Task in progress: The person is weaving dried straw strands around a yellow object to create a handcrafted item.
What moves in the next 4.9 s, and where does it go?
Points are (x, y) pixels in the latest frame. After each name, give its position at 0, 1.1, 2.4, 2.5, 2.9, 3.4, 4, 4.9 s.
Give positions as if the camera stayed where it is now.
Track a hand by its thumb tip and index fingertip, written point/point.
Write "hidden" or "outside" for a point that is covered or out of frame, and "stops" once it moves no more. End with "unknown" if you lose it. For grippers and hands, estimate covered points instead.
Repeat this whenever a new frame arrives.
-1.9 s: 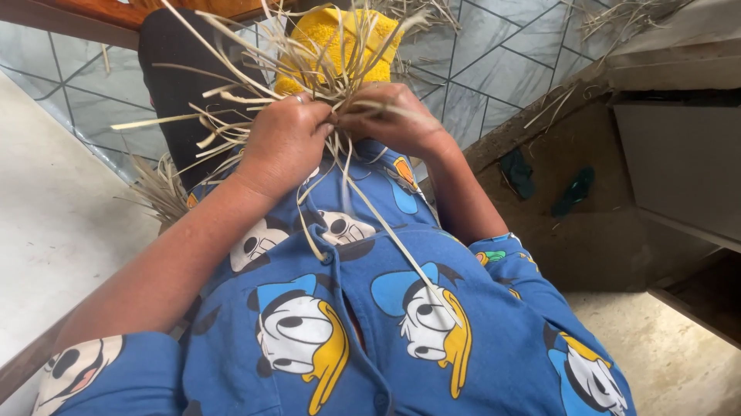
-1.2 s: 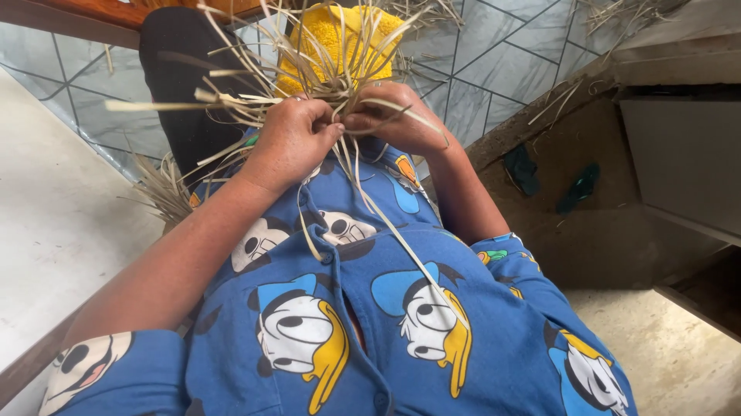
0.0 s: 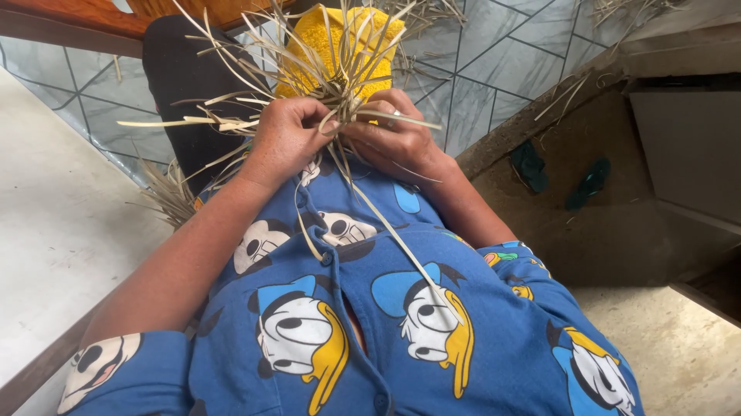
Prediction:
left hand: (343, 120)/(336, 123) (337, 125)/(338, 126) (339, 120)/(342, 113) (339, 118)/(337, 118) (344, 131)/(341, 130) (340, 131)/(323, 134) (345, 117)/(341, 122) (343, 120)/(321, 138)
right hand: (346, 137)/(343, 135) (348, 139)/(340, 139) (342, 101)/(346, 103) (346, 107)/(341, 105) (339, 105)/(336, 106) (354, 100)/(346, 99) (356, 122)/(365, 119) (343, 103)/(352, 102)

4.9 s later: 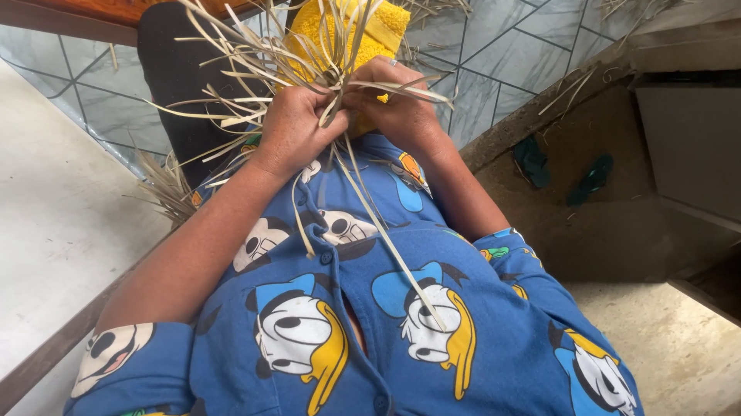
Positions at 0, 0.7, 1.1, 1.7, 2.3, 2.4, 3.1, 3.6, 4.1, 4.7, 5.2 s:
left hand: (345, 112)/(322, 130) (353, 106)/(335, 123) (354, 112)/(345, 110) (329, 115)/(333, 106) (332, 103)/(318, 120) (346, 110)/(328, 116) (298, 97)/(304, 97) (329, 108)/(317, 109) (336, 106)/(333, 107) (347, 104)/(342, 110) (321, 107)/(330, 100)
right hand: (345, 94)/(355, 93) (345, 95)/(353, 84) (356, 143)/(350, 136) (337, 177)/(312, 153) (348, 102)/(344, 105) (343, 111)/(343, 108) (359, 137)/(340, 142) (349, 141)/(336, 143) (413, 94)/(393, 101) (341, 100)/(340, 88) (342, 95)/(343, 83)

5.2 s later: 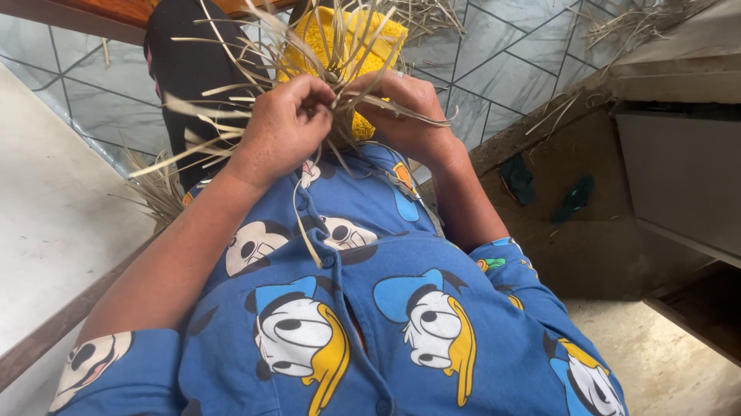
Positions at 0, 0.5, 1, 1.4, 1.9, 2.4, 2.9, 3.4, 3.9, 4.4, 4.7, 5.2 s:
left hand: (327, 114)/(336, 107) (332, 120)/(322, 116) (333, 119)/(323, 110) (332, 115)/(329, 114) (335, 125)/(316, 93) (309, 106)/(324, 102) (333, 112)/(327, 108) (322, 108)/(325, 113) (308, 118)/(326, 113) (331, 107)/(342, 100) (341, 112)/(350, 102) (343, 116)/(346, 111)
right hand: (350, 103)/(352, 92) (359, 103)/(360, 103) (350, 125)/(348, 131) (343, 133)/(353, 137) (350, 124)/(348, 120) (352, 101)/(347, 90) (352, 113)/(347, 104) (347, 109)/(348, 96) (346, 112)/(349, 107) (365, 101)/(366, 96) (355, 110)/(352, 105) (357, 106)/(354, 111)

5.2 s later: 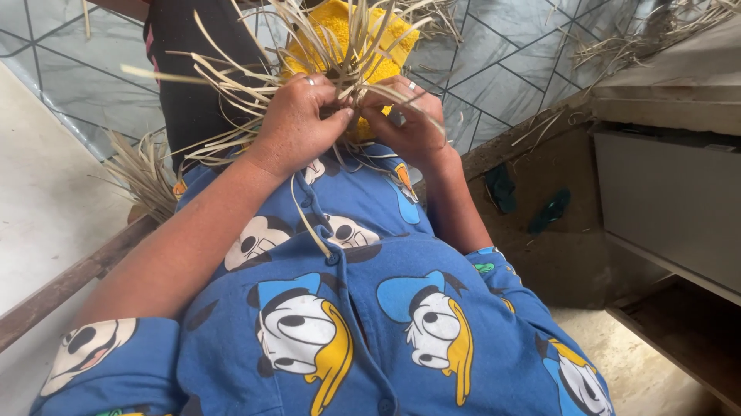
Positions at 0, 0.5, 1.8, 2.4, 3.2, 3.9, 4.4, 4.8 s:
left hand: (349, 111)/(352, 107) (348, 113)/(340, 121) (336, 107)/(337, 106) (333, 111)/(324, 116) (328, 108)/(322, 112) (328, 110)/(329, 111) (343, 108)/(337, 119) (347, 111)/(351, 99)
right hand: (367, 102)/(363, 107) (375, 105)/(369, 105) (374, 104)/(369, 92) (349, 115)/(360, 49) (348, 113)/(343, 52) (350, 114)/(357, 47) (374, 96)/(385, 89) (366, 100)/(373, 96)

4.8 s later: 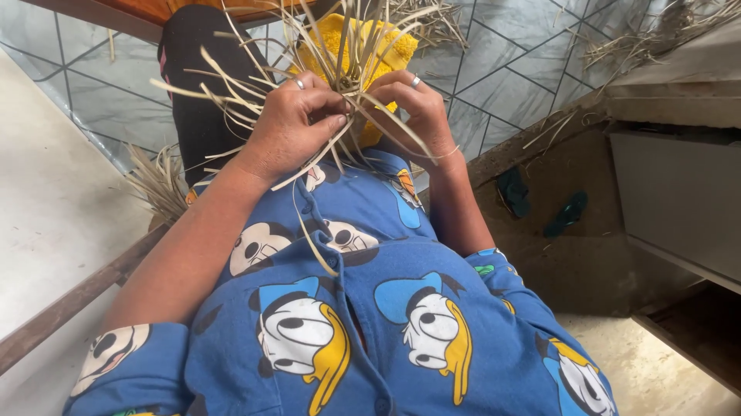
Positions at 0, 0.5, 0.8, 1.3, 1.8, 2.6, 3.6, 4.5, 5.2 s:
left hand: (346, 119)/(350, 108) (356, 117)/(355, 111) (353, 119)/(346, 117) (356, 126)/(351, 123) (340, 120)/(350, 111) (342, 124)/(348, 112) (351, 129)/(343, 116) (326, 119)/(328, 117) (335, 116)/(333, 109)
right hand: (363, 108)/(370, 104) (371, 119)/(364, 123) (384, 118)/(394, 136) (369, 121)/(373, 120) (370, 124)/(371, 114) (372, 118)/(355, 105) (367, 116)/(359, 106) (364, 129)/(352, 120) (354, 122)/(353, 115)

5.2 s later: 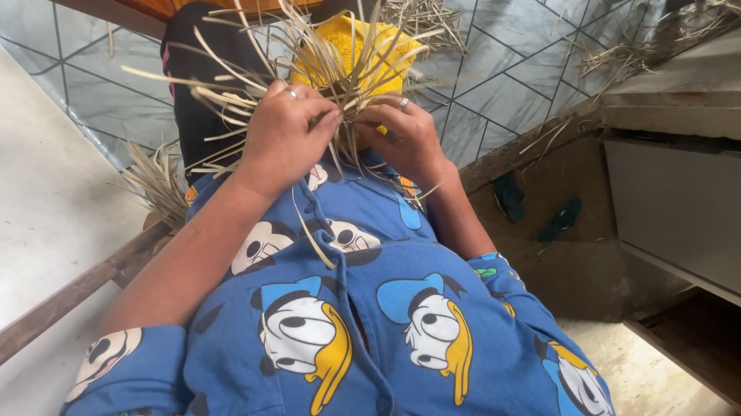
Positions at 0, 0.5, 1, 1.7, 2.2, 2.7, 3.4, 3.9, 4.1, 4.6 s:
woven straw piece with loose strands: (345, 98) (343, 99) (338, 101) (353, 94) (361, 88) stops
left hand: (338, 117)/(336, 109) (334, 109)/(335, 102) (351, 127)/(343, 121) (351, 109)/(361, 104) (369, 110)/(370, 116) (359, 112)/(368, 122) (374, 113)/(367, 120) (371, 97)/(355, 124) (370, 98)/(356, 122) (372, 120)/(364, 128)
right hand: (357, 123)/(356, 116) (348, 125)/(356, 119) (350, 123)/(357, 123) (361, 140)/(361, 132) (371, 84)/(370, 87) (361, 112)/(374, 90) (377, 109)/(377, 107) (383, 118)/(380, 116) (381, 99)/(369, 94) (400, 90)/(392, 106)

